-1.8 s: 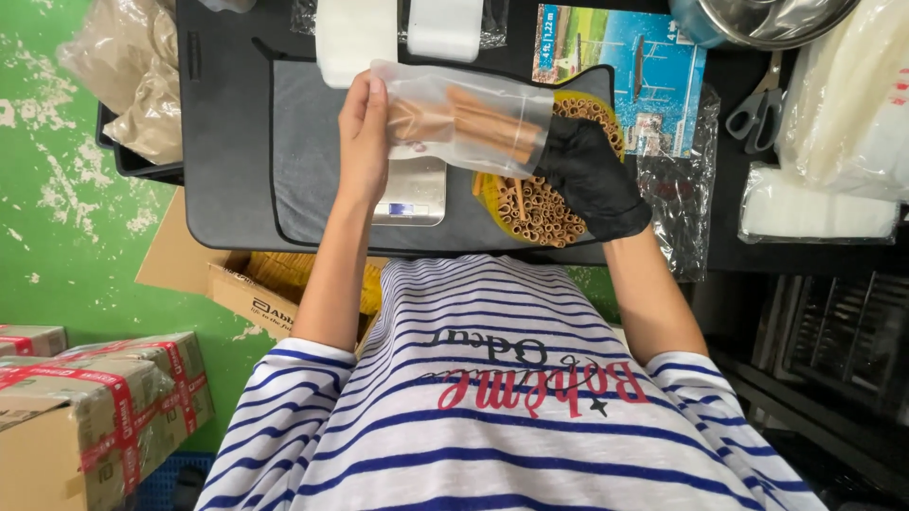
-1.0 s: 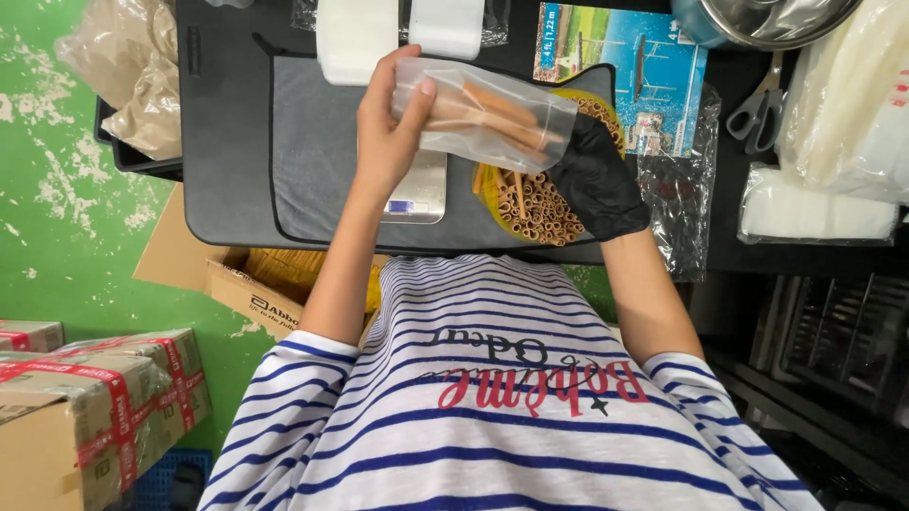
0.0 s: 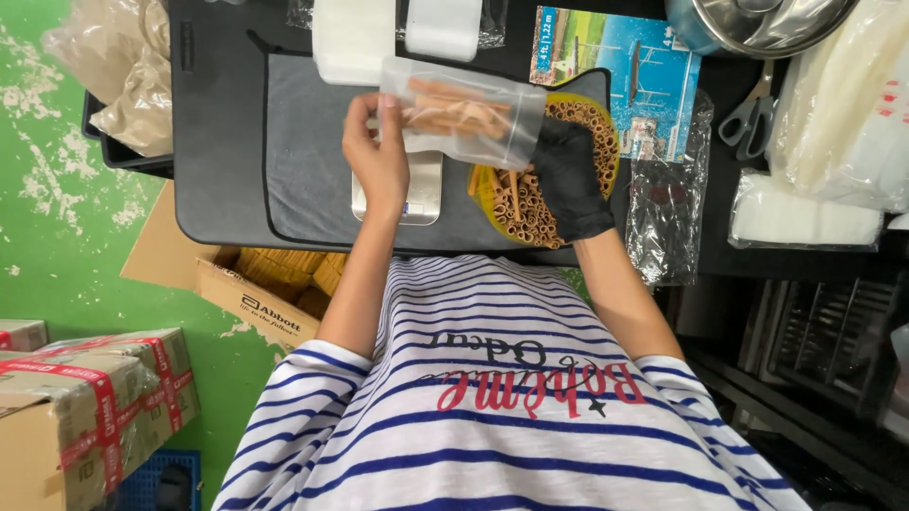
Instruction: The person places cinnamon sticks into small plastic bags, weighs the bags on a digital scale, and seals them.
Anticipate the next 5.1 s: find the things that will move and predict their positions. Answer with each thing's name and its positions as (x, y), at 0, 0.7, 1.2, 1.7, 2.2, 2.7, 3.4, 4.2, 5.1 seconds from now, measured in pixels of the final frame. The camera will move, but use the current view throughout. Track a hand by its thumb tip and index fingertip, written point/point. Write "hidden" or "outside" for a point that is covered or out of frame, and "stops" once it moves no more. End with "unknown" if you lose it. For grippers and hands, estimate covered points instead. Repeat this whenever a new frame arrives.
frosted plastic pouch: (462, 112) (457, 125) (462, 125) (464, 134) (461, 151) (382, 152) (372, 157) (379, 154) (462, 189)
left hand: (386, 99)/(396, 114) (380, 116)/(386, 120) (385, 119)/(390, 122) (394, 123)/(397, 124) (505, 199)/(448, 100) (428, 170)/(349, 121) (343, 201)/(229, 162) (379, 186)/(368, 117) (474, 186)/(465, 186)
right hand: (502, 139)/(506, 115) (480, 133)/(485, 143) (525, 133)/(524, 146) (514, 122)/(513, 142) (469, 146)/(470, 137) (520, 187)/(520, 176) (564, 158)/(575, 143) (575, 167)/(590, 155) (491, 177)/(504, 171)

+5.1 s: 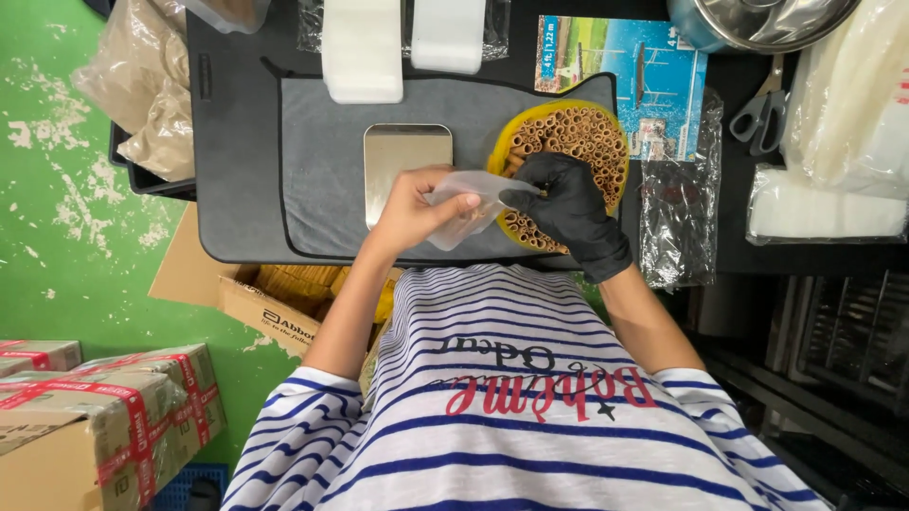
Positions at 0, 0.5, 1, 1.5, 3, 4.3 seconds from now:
frosted plastic pouch: (472, 206) (474, 208) (472, 202) (470, 198) (426, 196) (223, 26)
left hand: (483, 203)/(474, 203) (481, 197)/(480, 195) (473, 193)/(471, 196) (463, 192)/(463, 199) (424, 170)/(420, 175) (203, 1)/outside
right hand: (500, 193)/(512, 187) (499, 189)/(503, 180) (480, 195)/(484, 176) (465, 200)/(471, 181) (455, 178)/(473, 163) (538, 203)/(546, 184)

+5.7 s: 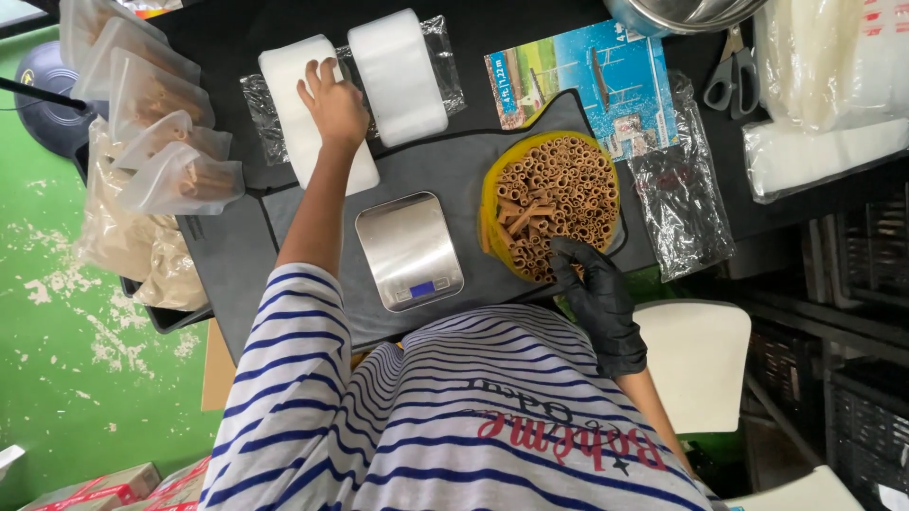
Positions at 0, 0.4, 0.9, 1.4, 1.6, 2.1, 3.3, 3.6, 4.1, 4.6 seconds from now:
frosted plastic pouch: hidden hidden hidden (395, 73) (395, 75) (489, 176) (497, 206) (461, 198) (458, 227) (525, 222)
left hand: (348, 99)/(355, 105) (346, 113)/(354, 118) (360, 119)/(371, 111) (428, 147)/(413, 104) (415, 125)/(404, 122) (505, 184)/(498, 182) (514, 225)/(508, 234) (520, 225)/(509, 239) (513, 258)/(508, 262) (446, 229)/(436, 213)
right hand: (556, 262)/(555, 242) (561, 264)/(558, 245) (550, 261)/(548, 238) (556, 265)/(553, 244) (564, 264)/(559, 245) (538, 237)/(518, 220) (530, 226)/(534, 217) (529, 242)/(526, 214) (525, 261)/(508, 235) (566, 253)/(563, 236)

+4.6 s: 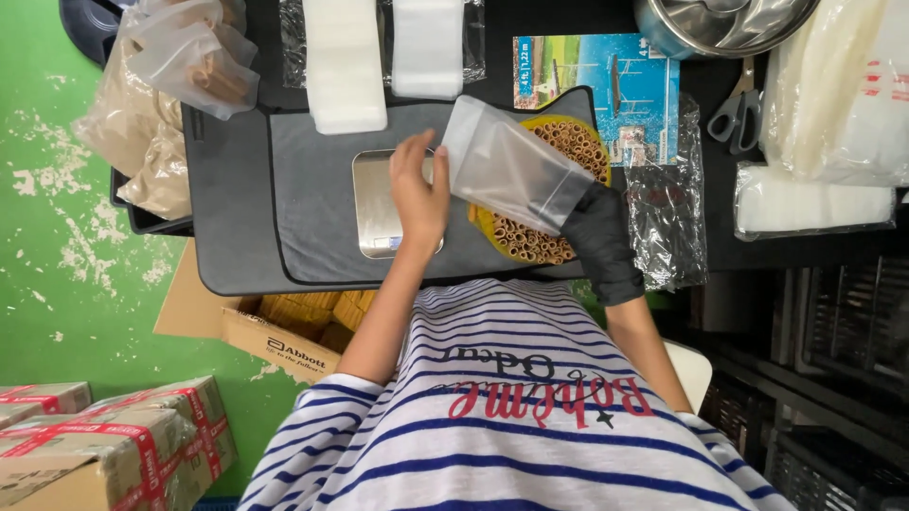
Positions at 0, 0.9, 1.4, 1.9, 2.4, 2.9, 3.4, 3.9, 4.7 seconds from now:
frosted plastic pouch: (514, 166) (509, 172) (503, 173) (496, 173) (490, 177) (500, 190) (505, 166) (450, 204) (448, 210)
left hand: (438, 151)/(433, 134) (456, 157)/(445, 140) (452, 158)/(444, 141) (452, 158)/(427, 140) (435, 157)/(427, 141) (434, 179)/(432, 173) (475, 184)/(420, 100) (473, 222)/(440, 176) (461, 239)/(456, 180)
right hand: (547, 215)/(548, 198) (541, 209)/(552, 220) (541, 208)/(550, 235) (530, 208)/(538, 236) (519, 215)/(534, 236) (521, 217)/(539, 214) (534, 197)/(539, 177) (548, 175)/(556, 157) (555, 189)/(564, 181)

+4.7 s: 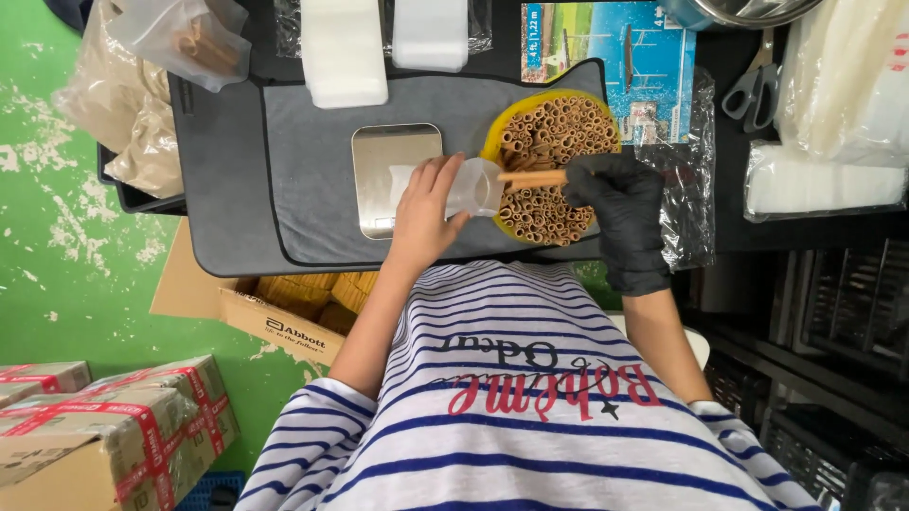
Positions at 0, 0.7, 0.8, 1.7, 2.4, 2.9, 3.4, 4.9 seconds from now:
frosted plastic pouch: (454, 187) (450, 185) (448, 188) (444, 190) (437, 181) (451, 185) (468, 169) (448, 175)
small bunch of cinnamon sticks: hidden hidden hidden hidden (537, 156) (527, 157) (538, 171) (494, 189)
left hand: (467, 218)/(463, 155) (462, 217)/(449, 150) (461, 220)/(445, 153) (459, 221)/(437, 153) (450, 215)/(426, 143) (465, 220)/(445, 148) (482, 199)/(478, 134) (474, 217)/(504, 155)
right hand: (568, 165)/(578, 157) (513, 144)/(529, 116) (502, 141)/(526, 106) (494, 137)/(512, 109) (538, 158)/(551, 134) (536, 163)/(546, 149) (563, 182)/(572, 161) (513, 186)/(522, 164)

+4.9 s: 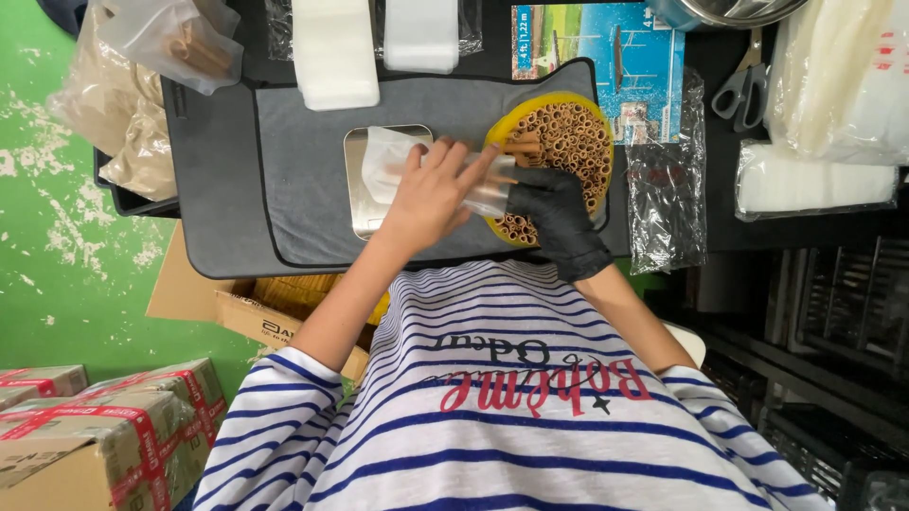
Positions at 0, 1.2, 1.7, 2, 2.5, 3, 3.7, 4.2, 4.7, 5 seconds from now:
frosted plastic pouch: (435, 172) (446, 185) (457, 174) (450, 163) (432, 180) (452, 171) (426, 168) (439, 174) (458, 183) (456, 176)
small bunch of cinnamon sticks: hidden (516, 136) (569, 166) (529, 170) hidden hidden hidden hidden hidden hidden
left hand: (462, 214)/(490, 151) (461, 218)/(429, 145) (462, 209)/(448, 136) (465, 196)/(479, 135) (466, 191)/(493, 162) (466, 203)/(435, 126) (465, 185)/(486, 153) (447, 199)/(423, 133) (475, 203)/(434, 147) (461, 192)/(432, 141)
right hand: (499, 182)/(508, 161) (504, 137)/(509, 125) (586, 168)/(594, 157) (545, 171)/(553, 151) (479, 185)/(479, 170) (548, 160)/(553, 140) (492, 169)/(502, 160) (541, 147)/(536, 125) (504, 164)/(508, 147) (516, 149)/(523, 137)

